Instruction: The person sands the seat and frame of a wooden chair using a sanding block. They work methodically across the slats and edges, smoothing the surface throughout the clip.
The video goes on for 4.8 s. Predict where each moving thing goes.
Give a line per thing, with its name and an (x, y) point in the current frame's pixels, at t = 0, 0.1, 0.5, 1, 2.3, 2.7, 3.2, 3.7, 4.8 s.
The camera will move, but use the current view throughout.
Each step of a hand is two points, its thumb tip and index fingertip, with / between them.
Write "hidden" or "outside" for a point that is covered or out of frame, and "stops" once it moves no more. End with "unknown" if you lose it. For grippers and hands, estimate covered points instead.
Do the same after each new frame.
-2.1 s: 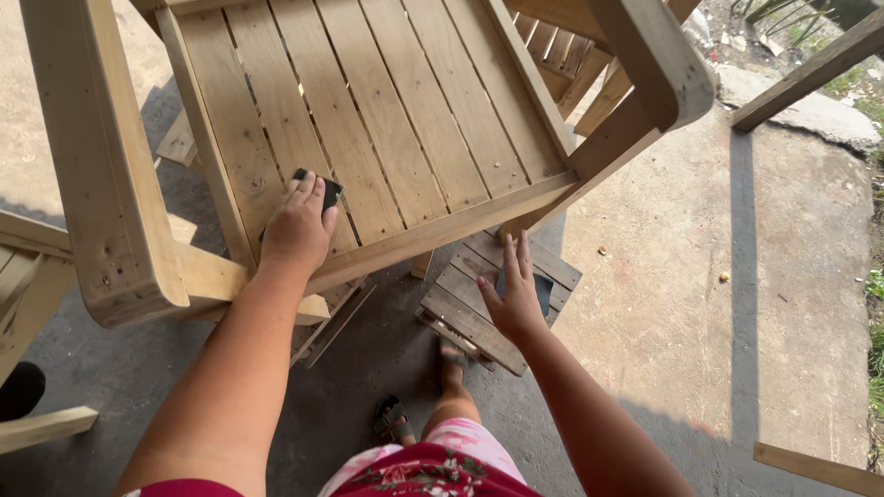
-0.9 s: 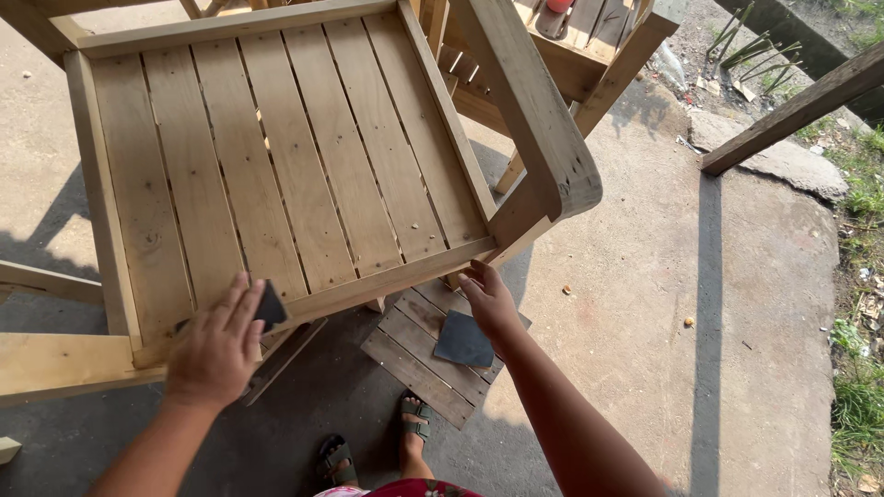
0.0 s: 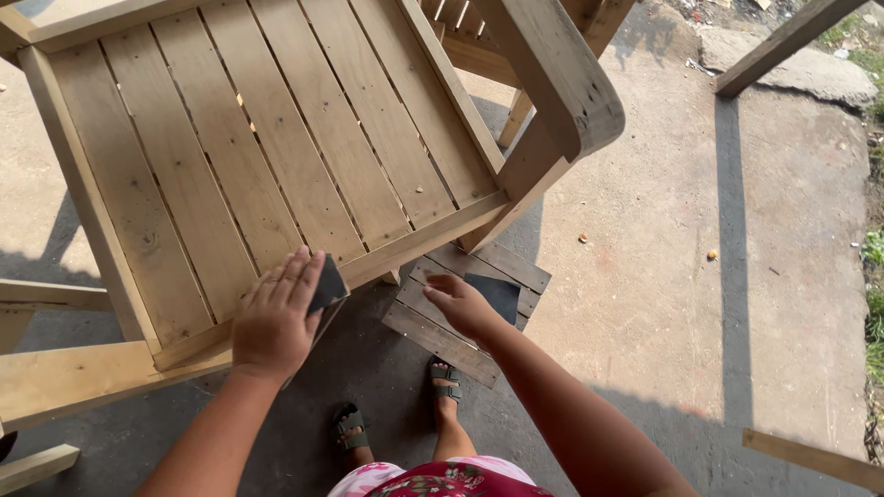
folded black sandpaper piece: (320, 286) (283, 268) (412, 292) (462, 232) (485, 233) (481, 224) (472, 230) (463, 237) (419, 247)
left hand: (321, 304)/(316, 254) (283, 278)/(278, 251) (406, 279)/(393, 248) (384, 175)/(373, 129) (378, 191)/(367, 141) (371, 189)/(361, 137) (384, 184)/(370, 131) (405, 182)/(391, 128) (403, 181)/(389, 128)
right hand: (427, 290)/(428, 281) (398, 301)/(398, 288) (404, 308)/(404, 283) (450, 215)/(444, 223) (458, 198)/(466, 209) (439, 200)/(455, 201) (443, 196)/(463, 209) (463, 179)/(461, 195) (410, 208)/(451, 248)

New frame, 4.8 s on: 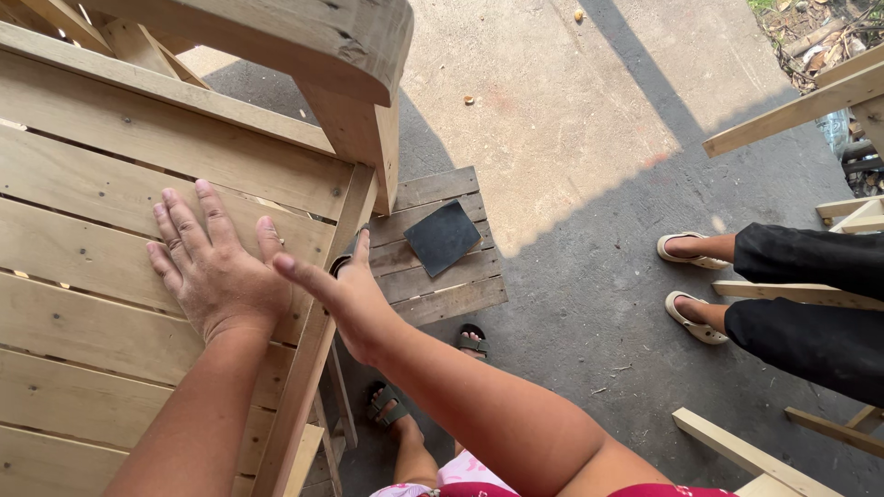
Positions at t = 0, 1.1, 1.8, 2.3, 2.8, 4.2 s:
folded black sandpaper piece: (343, 262) (365, 221) (367, 191) (365, 207) (363, 224) (337, 277)
left hand: (266, 220)/(197, 183) (264, 216)/(192, 177) (261, 216)/(190, 177) (259, 216)/(188, 177) (261, 219)/(189, 180) (260, 201)/(187, 161)
right hand: (296, 248)/(370, 228) (326, 207)/(378, 213) (299, 185)/(369, 190) (300, 162)/(315, 187) (313, 207)/(347, 201) (300, 288)/(363, 261)

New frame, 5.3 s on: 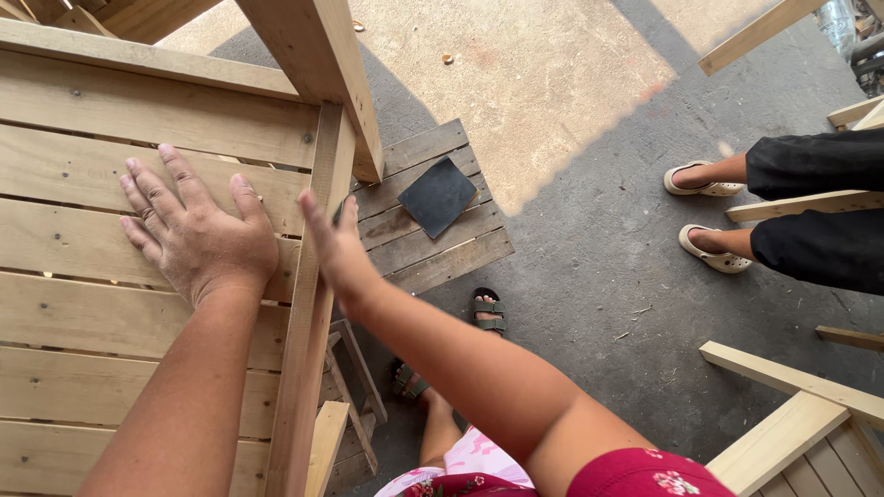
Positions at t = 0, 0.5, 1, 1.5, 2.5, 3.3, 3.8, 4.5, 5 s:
folded black sandpaper piece: (338, 214) (340, 195) (333, 206) (336, 185) (344, 188) (307, 358) (312, 317) hidden hidden
left hand: (239, 178)/(158, 146) (235, 180)/(152, 150) (231, 180)/(145, 149) (230, 183)/(147, 151) (235, 178)/(152, 148) (235, 176)/(152, 143) (236, 179)/(152, 146) (242, 196)/(176, 157) (261, 403)/(206, 382)
right hand: (302, 204)/(356, 200) (315, 189)/(352, 193) (301, 191)/(348, 193) (363, 125)/(329, 150) (366, 134)/(313, 169) (275, 388)/(324, 304) (272, 363)/(330, 261) (323, 186)/(357, 153) (344, 236)/(351, 225)

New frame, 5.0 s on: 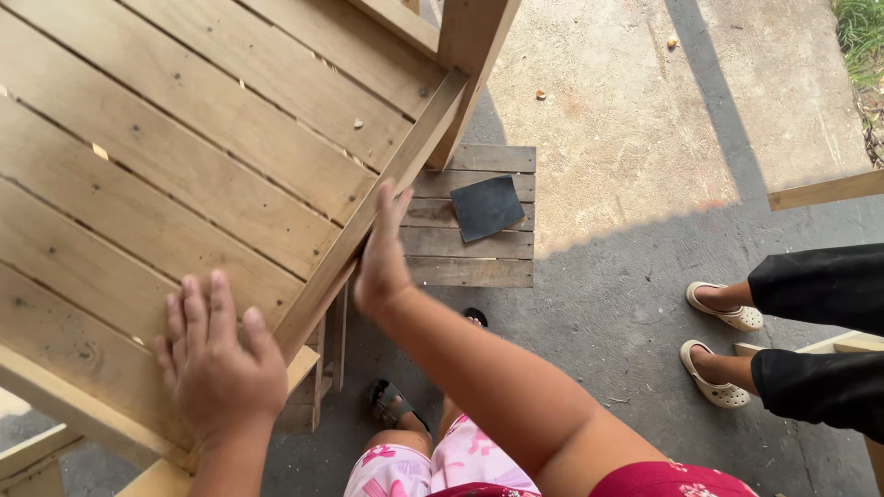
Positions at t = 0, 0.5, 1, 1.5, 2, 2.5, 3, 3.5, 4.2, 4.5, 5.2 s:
folded black sandpaper piece: hidden hidden (352, 243) (356, 232) (346, 245) (311, 286) (272, 332) (281, 336) (293, 342) (255, 380) (272, 361)
left hand: (255, 312)/(215, 271) (213, 269)/(213, 237) (210, 253)/(207, 225) (210, 257)/(201, 228) (203, 261)/(197, 229) (200, 261)/(193, 231) (186, 262)/(185, 233) (175, 307)/(174, 252) (305, 420)/(272, 385) (306, 381)/(265, 380) (321, 388)/(275, 378)
right hand: (394, 199)/(397, 196) (374, 214)/(341, 205) (384, 193)/(385, 186) (385, 188)/(400, 176) (375, 222)/(377, 212) (330, 270)/(275, 257) (306, 296)/(242, 291) (313, 285)/(231, 290) (279, 294)/(285, 302) (210, 339)/(243, 318) (248, 299)/(233, 303)

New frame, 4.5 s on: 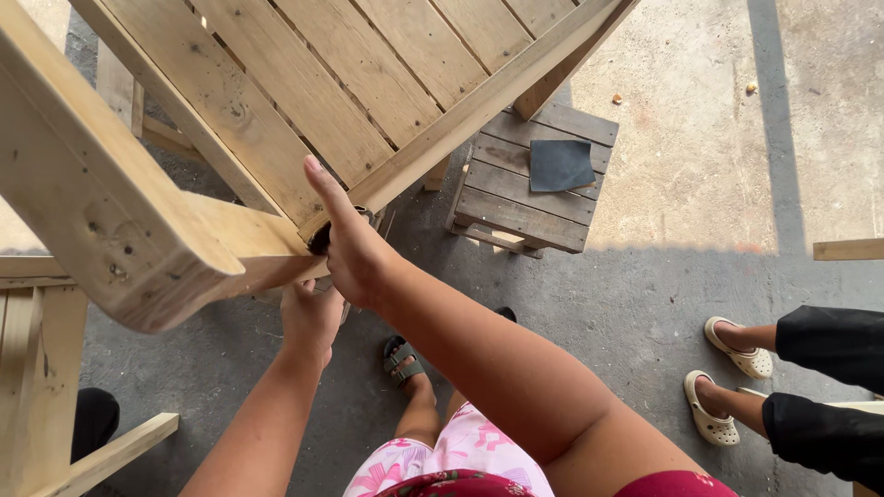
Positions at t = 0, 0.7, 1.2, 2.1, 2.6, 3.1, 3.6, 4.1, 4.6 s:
folded black sandpaper piece: (326, 236) (342, 228) (344, 237) (387, 229) (361, 249) (340, 281) (342, 281) (328, 275) (338, 270)
left hand: (350, 274)/(306, 267) (358, 288)/(312, 272) (362, 298)/(315, 281) (365, 229)/(384, 216) (352, 252)/(339, 234) (329, 274)/(317, 259) (338, 279)/(315, 275) (332, 270)/(324, 269) (333, 272)/(311, 266)
right hand: (320, 165)/(320, 187) (355, 147)/(317, 170) (355, 151)/(348, 168) (395, 215)/(394, 217) (445, 85)/(448, 83) (405, 105)/(424, 37) stops

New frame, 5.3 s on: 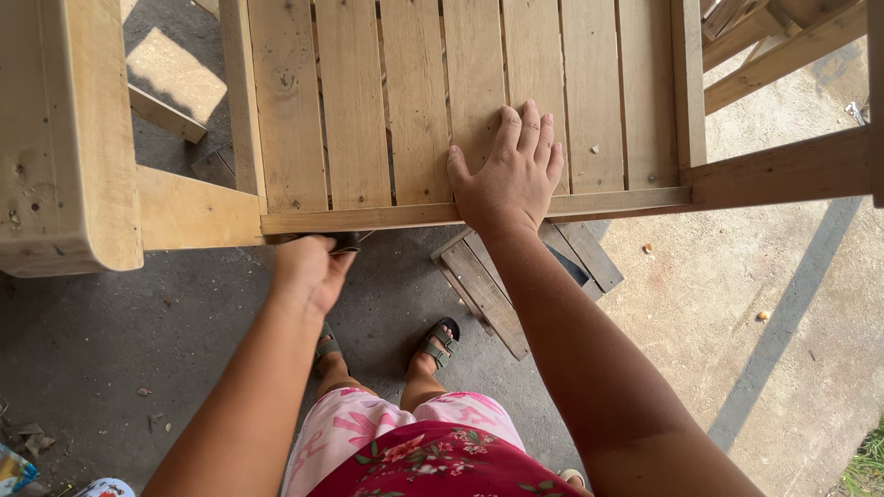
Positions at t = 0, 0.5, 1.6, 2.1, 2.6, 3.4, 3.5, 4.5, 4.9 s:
folded black sandpaper piece: (331, 243) (379, 246) (341, 237) (321, 235) (345, 234) (422, 228) (448, 223) (532, 225) (495, 240)
left hand: (330, 238)/(332, 227) (387, 239)/(384, 221) (321, 236)/(321, 207) (304, 234)/(305, 207) (322, 232)/(326, 222) (414, 222)/(418, 195) (446, 217)/(440, 186) (537, 225)/(534, 201) (476, 262)/(484, 238)
right hand: (458, 152)/(512, 109) (460, 155)/(513, 111) (458, 149)/(513, 105) (459, 146)/(513, 103) (461, 145)/(515, 103) (469, 196)/(514, 149) (500, 219)/(564, 182) (580, 284)/(589, 275) (532, 254)/(497, 249)

